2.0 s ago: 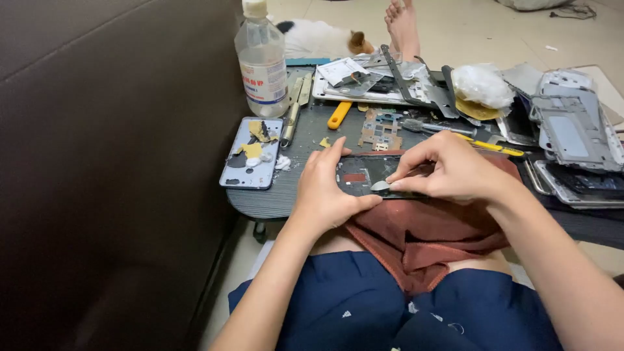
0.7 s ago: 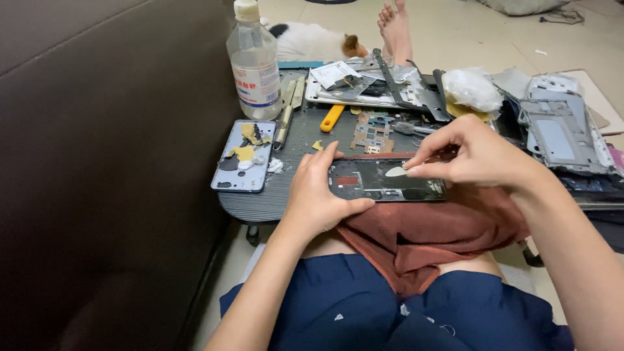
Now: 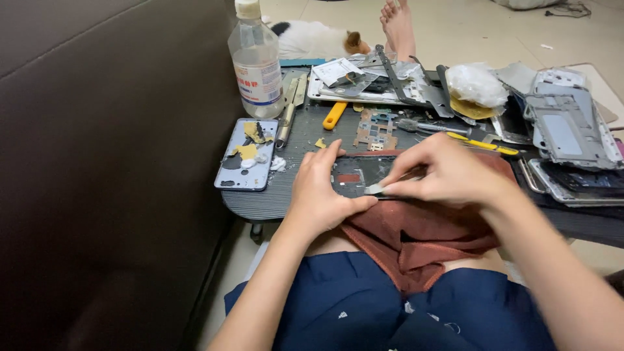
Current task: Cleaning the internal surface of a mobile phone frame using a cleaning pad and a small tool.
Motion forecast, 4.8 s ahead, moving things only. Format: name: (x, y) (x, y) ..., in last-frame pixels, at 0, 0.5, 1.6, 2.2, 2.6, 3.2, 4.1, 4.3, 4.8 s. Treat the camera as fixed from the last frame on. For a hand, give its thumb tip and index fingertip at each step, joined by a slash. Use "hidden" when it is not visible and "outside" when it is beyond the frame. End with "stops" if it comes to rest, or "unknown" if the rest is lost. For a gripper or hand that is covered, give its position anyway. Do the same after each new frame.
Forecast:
black phone frame: (382, 176) (382, 177) (385, 178) (389, 169) (393, 160) (388, 158) stops
small metal scraper tool with oval blade: (392, 183) (391, 184) (391, 180) (422, 142) (402, 150) (395, 158) stops
left hand: (369, 202)/(340, 143) (370, 204)/(338, 144) (376, 206)/(340, 148) (379, 193)/(347, 140) (383, 181)/(352, 125) (379, 184)/(357, 134) stops
right hand: (395, 192)/(387, 185) (391, 193)/(386, 190) (389, 187)/(386, 187) (402, 129)/(395, 132) (382, 143)/(402, 159) (373, 161)/(395, 161) stops

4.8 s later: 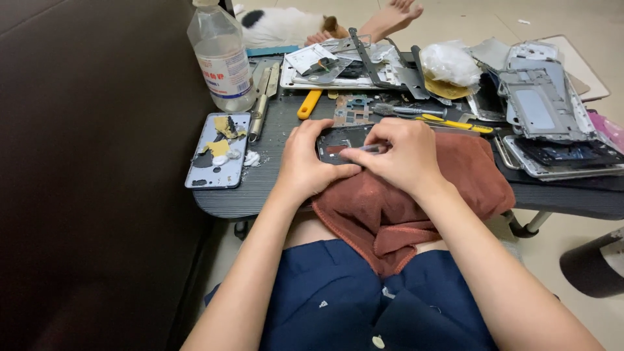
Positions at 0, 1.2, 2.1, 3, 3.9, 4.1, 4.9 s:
right hand: (347, 152)/(368, 151) (366, 141)/(371, 150) (367, 137)/(372, 148) stops

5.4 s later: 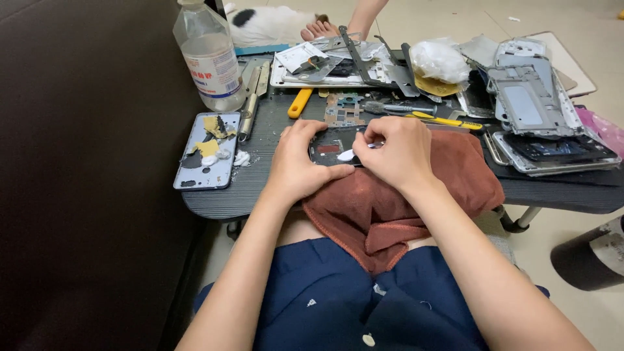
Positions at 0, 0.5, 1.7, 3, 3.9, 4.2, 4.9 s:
right hand: (359, 137)/(369, 149) (359, 134)/(369, 145) (348, 136)/(367, 148) stops

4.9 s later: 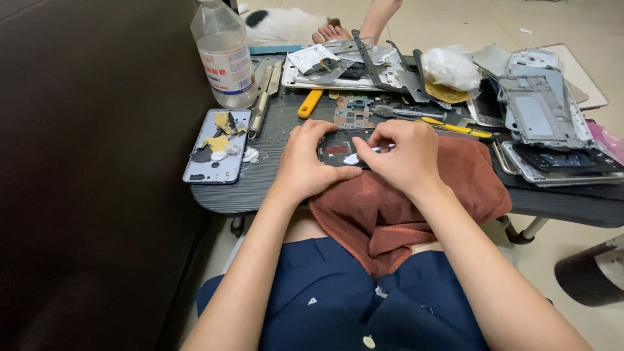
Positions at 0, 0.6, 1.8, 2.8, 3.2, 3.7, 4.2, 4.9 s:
right hand: (355, 141)/(372, 153) (358, 138)/(374, 153) (350, 148)/(359, 145) stops

